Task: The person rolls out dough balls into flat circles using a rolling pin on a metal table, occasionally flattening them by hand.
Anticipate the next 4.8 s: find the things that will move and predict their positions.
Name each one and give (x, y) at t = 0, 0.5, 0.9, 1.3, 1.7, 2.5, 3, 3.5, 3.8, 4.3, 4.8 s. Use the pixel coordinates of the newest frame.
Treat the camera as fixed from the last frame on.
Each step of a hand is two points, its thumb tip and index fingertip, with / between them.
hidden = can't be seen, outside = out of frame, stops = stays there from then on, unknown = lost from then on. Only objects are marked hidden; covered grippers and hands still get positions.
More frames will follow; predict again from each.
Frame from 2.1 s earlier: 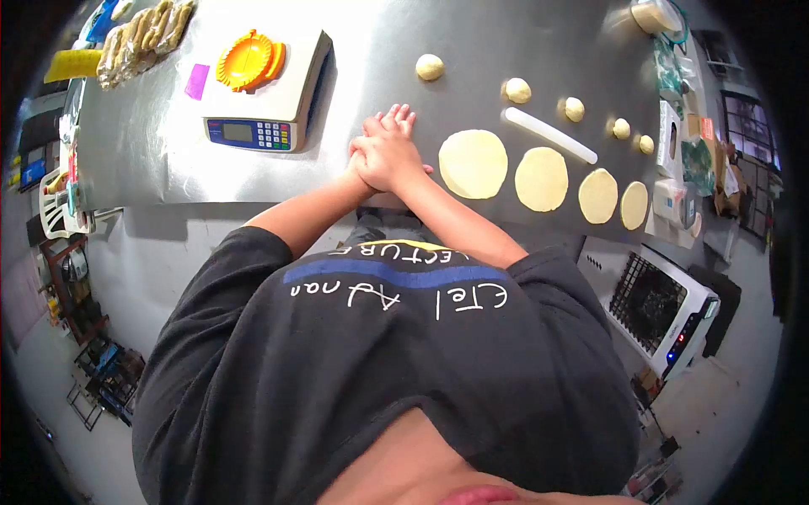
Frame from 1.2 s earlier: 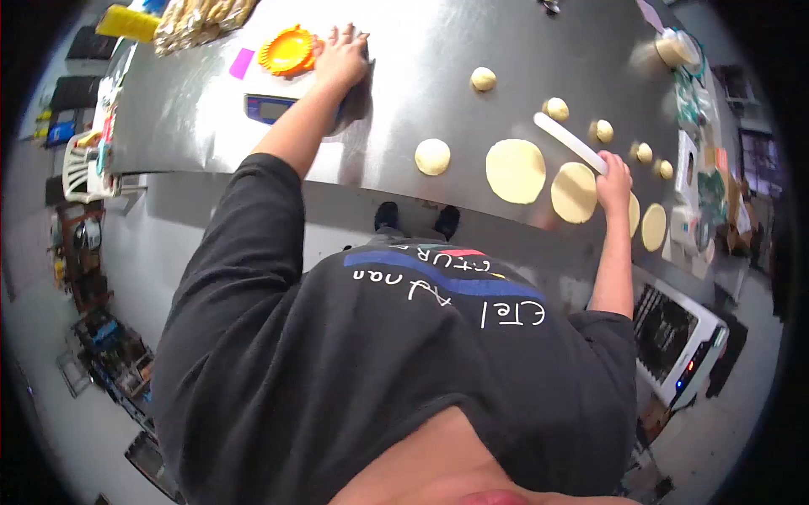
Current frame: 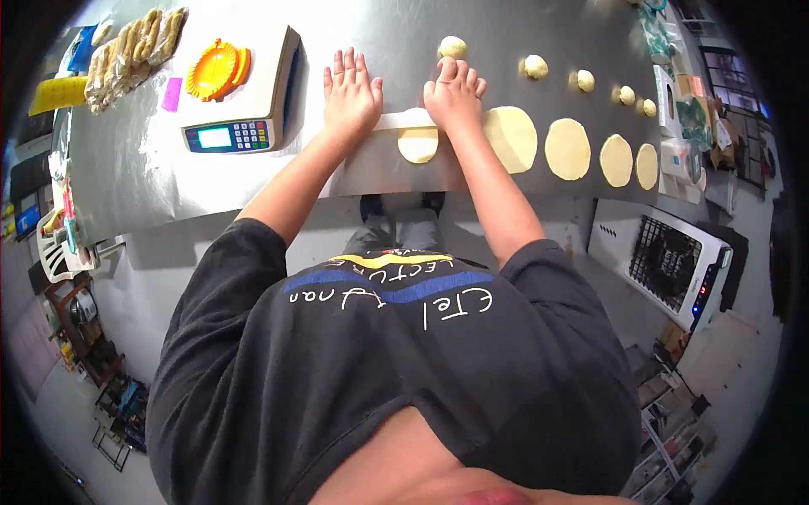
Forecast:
white rolling pin: (407, 120) (412, 163) (499, 97) (514, 92) (520, 87) (515, 84) (514, 83) (429, 132) (414, 157) (411, 139) (414, 168)
left hand: (377, 78)/(357, 52) (383, 176)/(387, 149) (406, 130)/(401, 96) (425, 129)/(423, 119) (403, 145)/(403, 139) (410, 143)/(403, 138) (441, 135)/(417, 99) (363, 115)/(336, 97) (376, 147)/(371, 125) (380, 122)/(365, 92) (369, 166)/(387, 144)
right hand: (435, 85)/(443, 68) (445, 166)/(437, 145) (534, 119)/(524, 102) (547, 114)/(539, 92) (551, 114)/(544, 90) (548, 107)/(538, 88) (548, 105)/(538, 87) (470, 141)/(458, 126) (444, 162)/(448, 148) (443, 123)/(450, 90) (445, 190)/(440, 171)

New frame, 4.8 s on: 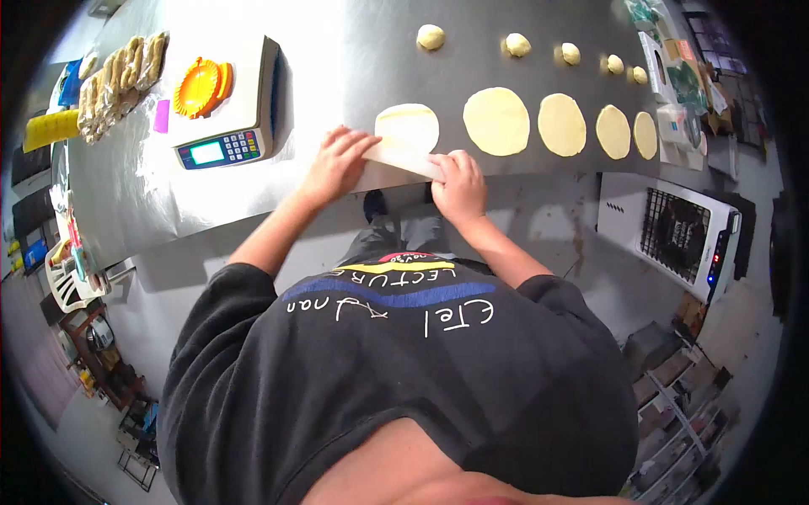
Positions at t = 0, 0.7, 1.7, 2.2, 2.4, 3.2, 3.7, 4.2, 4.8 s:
white rolling pin: (404, 159) (395, 135) (420, 145) (442, 127) (402, 155) (405, 148) (393, 143) (399, 117) (392, 159)
left hand: (360, 162)/(375, 137) (366, 131)/(355, 106) (420, 99)/(424, 75) (427, 52)/(416, 24) (362, 158)/(358, 136) (386, 165)/(367, 135) (361, 140)/(360, 111) (374, 94)/(354, 60) (362, 137)/(381, 113)
right hand: (440, 178)/(432, 159) (421, 113)/(412, 83) (426, 179)/(448, 157) (461, 157)/(464, 136) (441, 155)/(437, 137) (435, 129)/(429, 99) (426, 147)/(437, 126) (432, 94)/(447, 66) (413, 197)/(418, 179)

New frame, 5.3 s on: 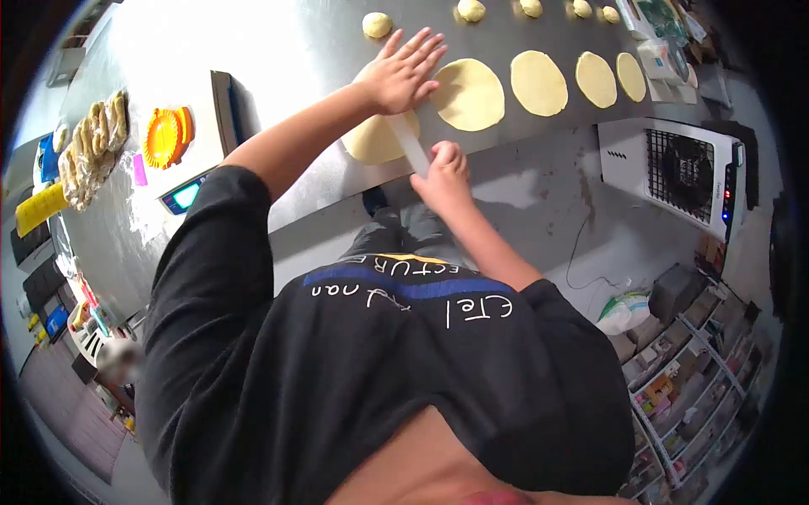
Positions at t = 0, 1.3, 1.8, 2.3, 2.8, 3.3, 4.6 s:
white rolling pin: (410, 141) (355, 88) (368, 81) (416, 64) (466, 38) stops
left hand: (435, 81)/(442, 46) (299, 62)/(272, 39) (416, 131)/(396, 89) (411, 121)/(391, 87) (549, 23)/(557, 7) (613, 28)/(598, 2) (612, 17)/outside
right hand: (416, 176)/(434, 148) (390, 21)/(384, 9) (405, 62)/(394, 46) (445, 47)/(429, 41) (587, 44)/(581, 23) (649, 73)/(646, 54) (608, 5)/(602, 6)

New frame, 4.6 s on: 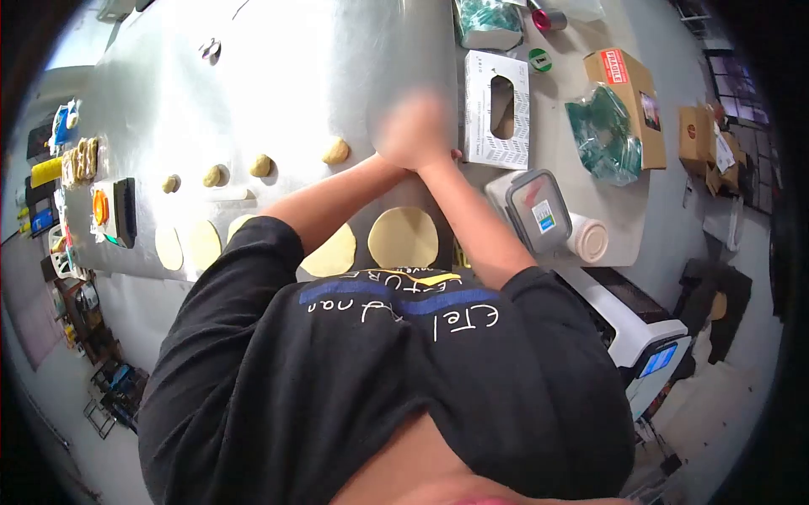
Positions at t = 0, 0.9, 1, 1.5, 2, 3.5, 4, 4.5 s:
white rolling pin: (230, 194) (230, 194) (230, 194) (230, 194) (230, 200) (411, 123) (407, 161) (458, 74)
small dough ball: (260, 165) (266, 162) (263, 163) (254, 142) stops
left hand: (447, 138)/(442, 104) (272, 183)/(271, 155) (269, 183)/(270, 156) (230, 166)/(223, 135) (184, 218)/(174, 204) (380, 96)/(363, 67) (364, 171)/(374, 149) (411, 128)/(423, 103)
right hand: (393, 131)/(386, 133) (325, 165)/(318, 145) (328, 159)/(323, 147) (273, 167)/(268, 140) (245, 198)/(239, 192) (448, 100)/(463, 74) (447, 172)/(438, 153) (454, 123)/(468, 120)

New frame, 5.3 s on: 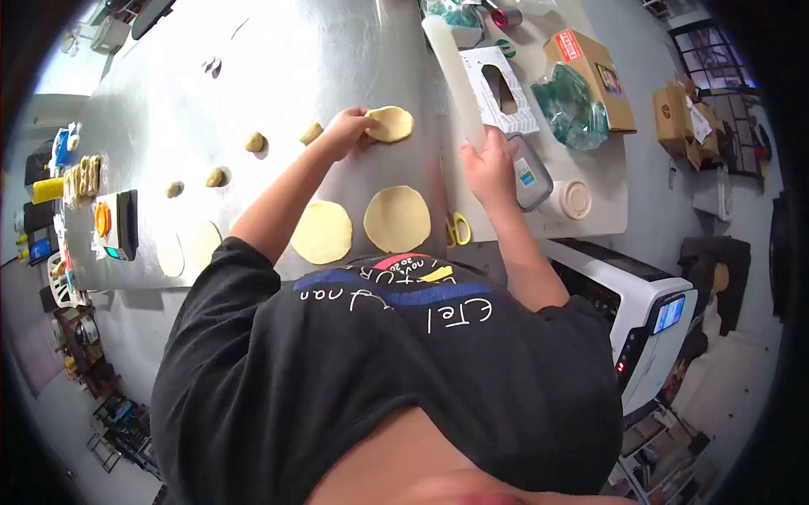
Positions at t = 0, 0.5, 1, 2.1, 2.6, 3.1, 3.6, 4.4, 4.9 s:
white rolling pin: (460, 88) (478, 107) (457, 114) (505, 102) (491, 105) (487, 105) (484, 108) stops
left hand: (380, 124)/(378, 120) (382, 124)/(376, 116) (417, 114)/(390, 79) (385, 111)/(388, 109) (390, 107)/(398, 107) (403, 113)/(409, 113) (411, 125)/(417, 127) (410, 135)/(414, 140) (395, 145)/(374, 89)
right hand: (461, 144)/(475, 125) (476, 161)/(486, 147) (460, 170)/(473, 150) (495, 155)/(506, 138) (489, 157)/(505, 137) stops

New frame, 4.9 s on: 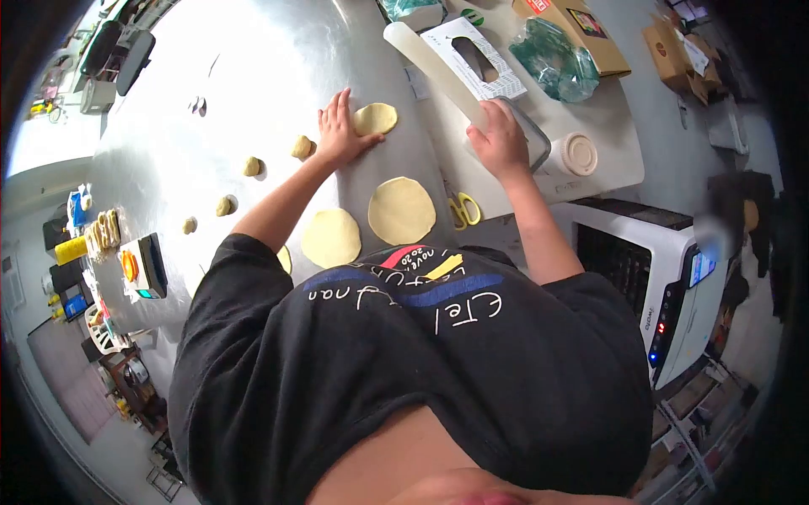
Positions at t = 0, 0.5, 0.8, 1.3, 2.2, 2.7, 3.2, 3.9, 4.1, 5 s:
white rolling pin: (441, 82) (442, 81) (442, 81) (440, 83) (452, 69) (454, 66) (466, 54) (378, 125) (374, 124) (376, 132)
left hand: (381, 139)/(347, 90) (387, 138)/(352, 94) (394, 139)/(360, 97) (396, 131)/(374, 102) (368, 141)/(356, 110) (368, 140)/(353, 109) (398, 101)/(369, 76) (346, 129)/(334, 114) (342, 125)/(335, 110) (347, 147)/(340, 125)
right hand: (468, 129)/(479, 102) (468, 129)/(478, 103) (467, 128)/(478, 103) (468, 129)/(478, 103) (480, 112)/(488, 89) (478, 113)/(488, 90) (483, 109)/(489, 83) (414, 117)/(403, 111) (404, 115)/(405, 110) (415, 128)/(398, 108)

